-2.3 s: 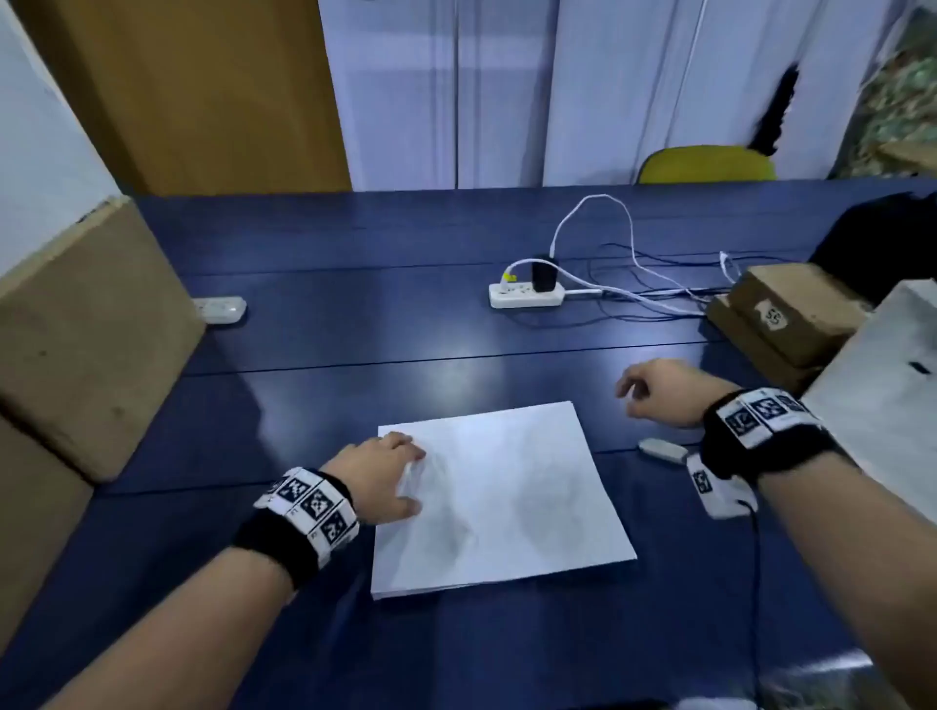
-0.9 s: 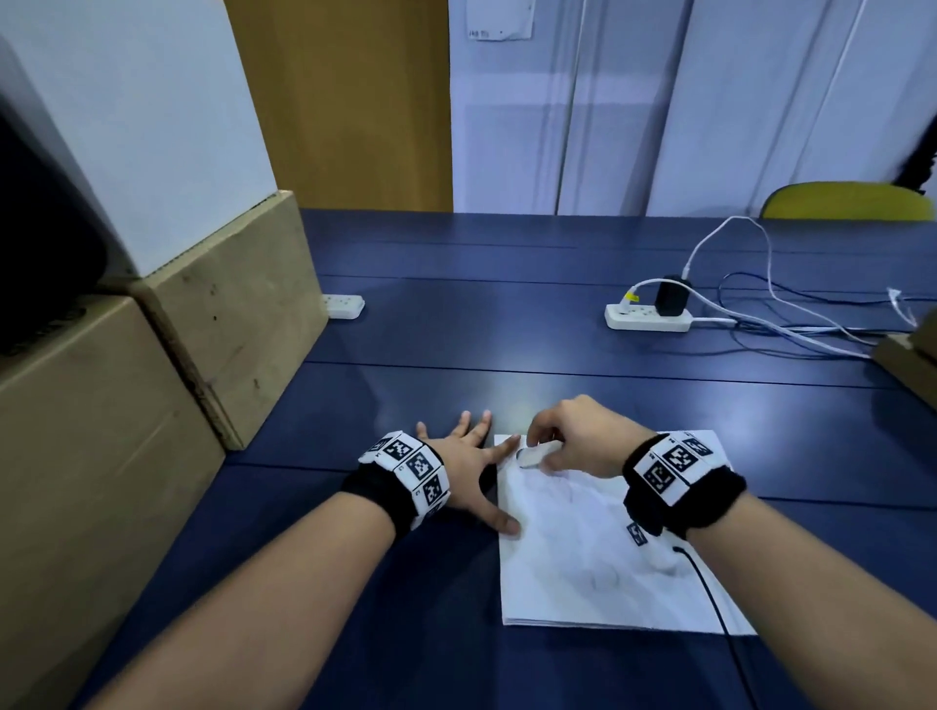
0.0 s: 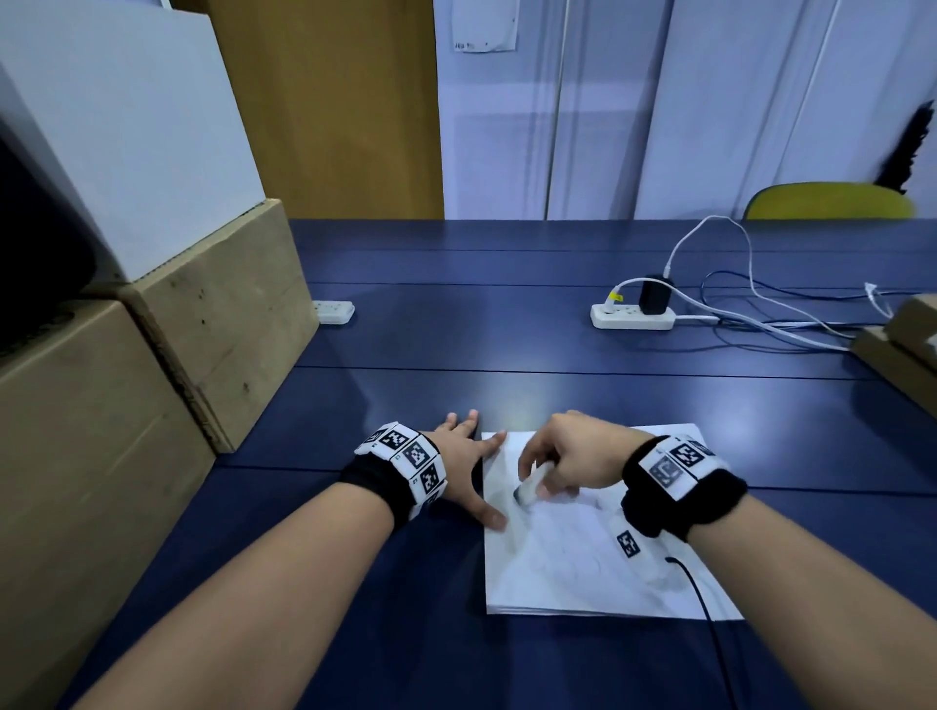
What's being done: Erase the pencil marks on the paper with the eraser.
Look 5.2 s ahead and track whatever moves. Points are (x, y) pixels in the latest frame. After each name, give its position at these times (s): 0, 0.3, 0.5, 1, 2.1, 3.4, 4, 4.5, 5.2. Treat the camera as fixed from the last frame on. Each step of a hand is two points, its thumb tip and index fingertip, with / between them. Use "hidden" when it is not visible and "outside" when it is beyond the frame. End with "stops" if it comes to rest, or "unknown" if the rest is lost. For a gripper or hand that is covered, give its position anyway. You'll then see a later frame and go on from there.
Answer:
white oblong eraser: (533, 483) (534, 488) (530, 440) (533, 490) (538, 488) (532, 443) (540, 486) (534, 442) (535, 461)
right hand: (546, 487)/(527, 480) (547, 493)/(528, 488) (530, 448)/(522, 442) (533, 496)/(531, 485) (540, 489)/(533, 484) (535, 446)/(530, 444) (540, 491)/(536, 482) (529, 449)/(535, 444) (534, 467)/(533, 459)

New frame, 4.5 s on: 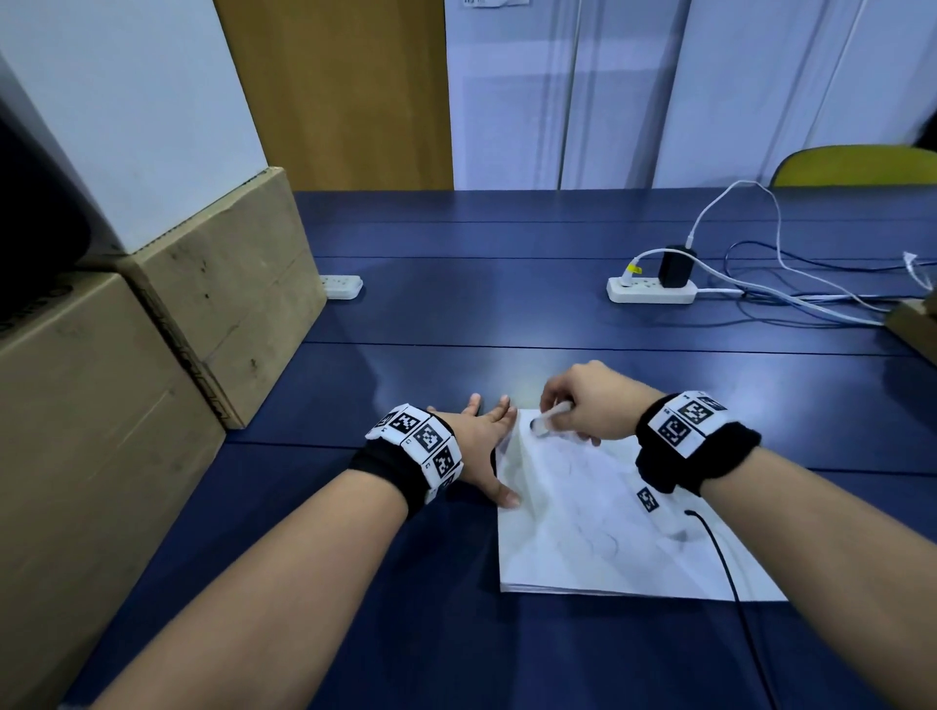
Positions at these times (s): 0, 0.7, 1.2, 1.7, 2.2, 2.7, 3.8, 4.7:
white oblong eraser: (549, 420) (549, 439) (555, 422) (554, 455) (550, 414) (559, 453) (563, 456) (554, 414)
left hand: (514, 509)/(512, 408) (515, 508)/(513, 406) (514, 508)/(521, 411) (513, 504)/(518, 415) (515, 508)/(519, 416) (514, 508)/(517, 420) (517, 508)/(513, 425) (516, 506)/(511, 439)
right hand: (543, 427)/(549, 422) (548, 445)/(548, 437) (555, 420)/(546, 423) (558, 454)/(540, 455) (544, 419)/(545, 418) (560, 456)/(549, 452) (570, 458)/(556, 454) (560, 422)/(551, 418)

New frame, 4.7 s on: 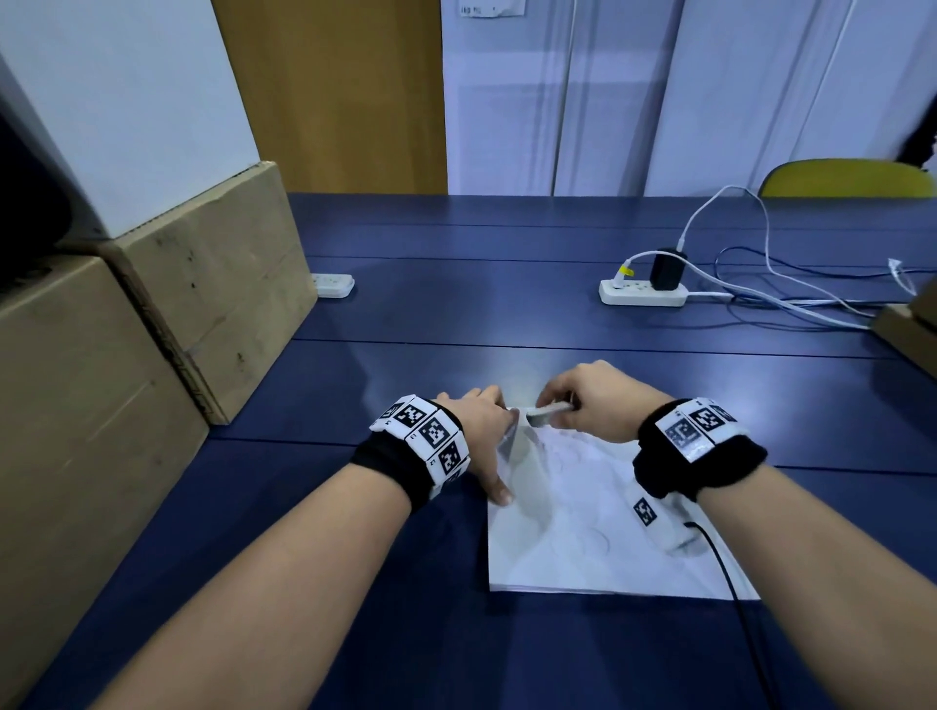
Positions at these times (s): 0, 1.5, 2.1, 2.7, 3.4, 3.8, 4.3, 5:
white oblong eraser: (546, 411) (548, 421) (544, 426) (564, 460) (554, 427) (561, 455) (555, 439) (568, 456)
left hand: (507, 504)/(502, 437) (508, 506)/(505, 429) (507, 509)/(512, 429) (507, 506)/(514, 421) (508, 510)/(509, 431) (508, 508)/(512, 426) (519, 503)/(512, 430) (534, 491)/(509, 437)
right hand: (552, 419)/(542, 415) (545, 426)/(549, 429) (542, 429)/(543, 431) (564, 460)/(553, 456) (548, 434)/(552, 434) (560, 459)/(557, 456) (552, 444)/(554, 443) (568, 459)/(559, 457)

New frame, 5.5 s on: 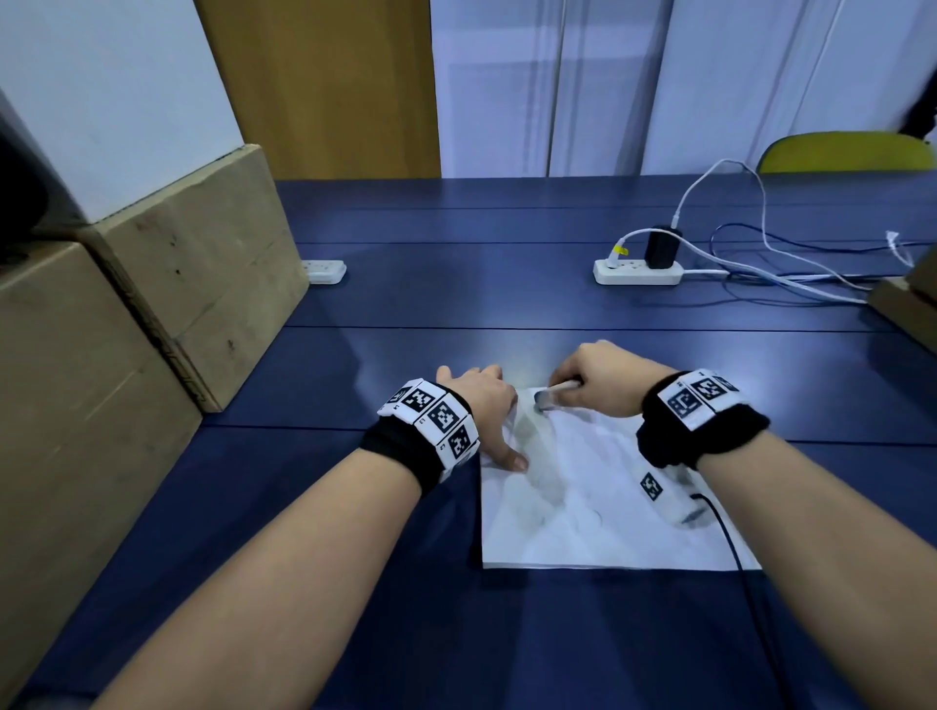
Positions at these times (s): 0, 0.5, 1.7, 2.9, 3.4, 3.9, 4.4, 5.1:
white oblong eraser: (553, 394) (572, 438) (557, 424) (550, 391) (558, 401) (565, 436) (567, 397) (573, 423)
right hand: (542, 401)/(554, 404) (569, 449)/(562, 444) (556, 431)/(553, 430) (542, 398)/(542, 392) (558, 403)/(554, 404) (572, 433)/(564, 432) (566, 400)/(571, 398) (573, 423)/(574, 417)

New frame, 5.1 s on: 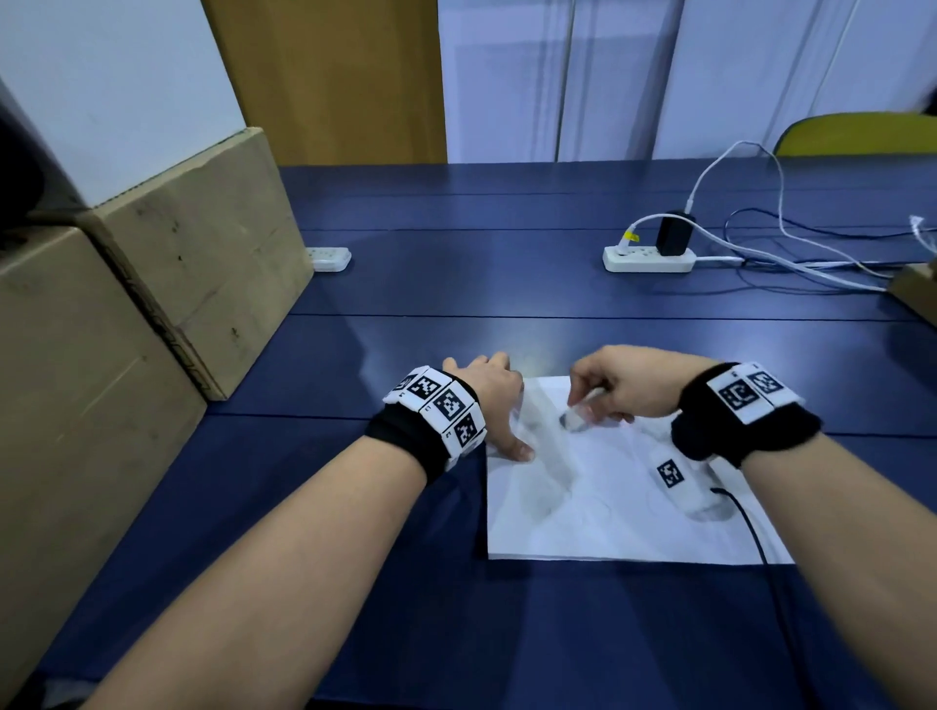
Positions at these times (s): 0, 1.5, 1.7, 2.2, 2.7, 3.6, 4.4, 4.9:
white oblong eraser: (581, 413) (573, 394) (588, 418) (585, 389) (586, 405) (583, 406) (585, 379) (593, 416)
right hand: (581, 414)/(583, 407) (572, 395)/(571, 392) (588, 420)/(587, 410) (579, 397)/(590, 390) (582, 410)/(584, 402) (581, 413)/(585, 405) (581, 388)/(583, 383) (590, 423)/(588, 415)

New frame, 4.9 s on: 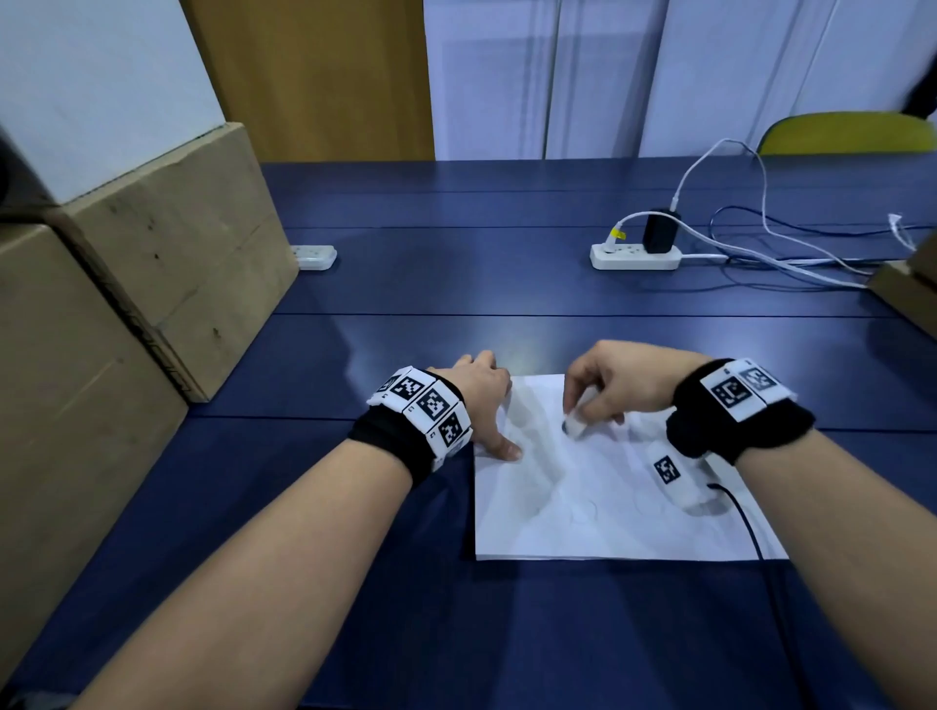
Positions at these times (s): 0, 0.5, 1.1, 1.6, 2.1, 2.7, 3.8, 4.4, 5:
white oblong eraser: (580, 414) (562, 412) (544, 407) (555, 430) (537, 503) (523, 465) (528, 473) (529, 477) (547, 498)
left hand: (519, 462)/(497, 396) (519, 459)/(495, 395) (520, 468)/(496, 404) (503, 533)/(501, 402) (499, 546)/(500, 406) (499, 551)/(501, 411) (495, 562)/(500, 409) stops
right hand: (577, 421)/(575, 413) (563, 413)/(554, 412) (548, 404)/(538, 405) (549, 434)/(548, 423) (537, 499)/(526, 497) (519, 468)/(522, 463) (525, 476)/(524, 472) (523, 480)/(521, 474) (542, 502)/(534, 497)

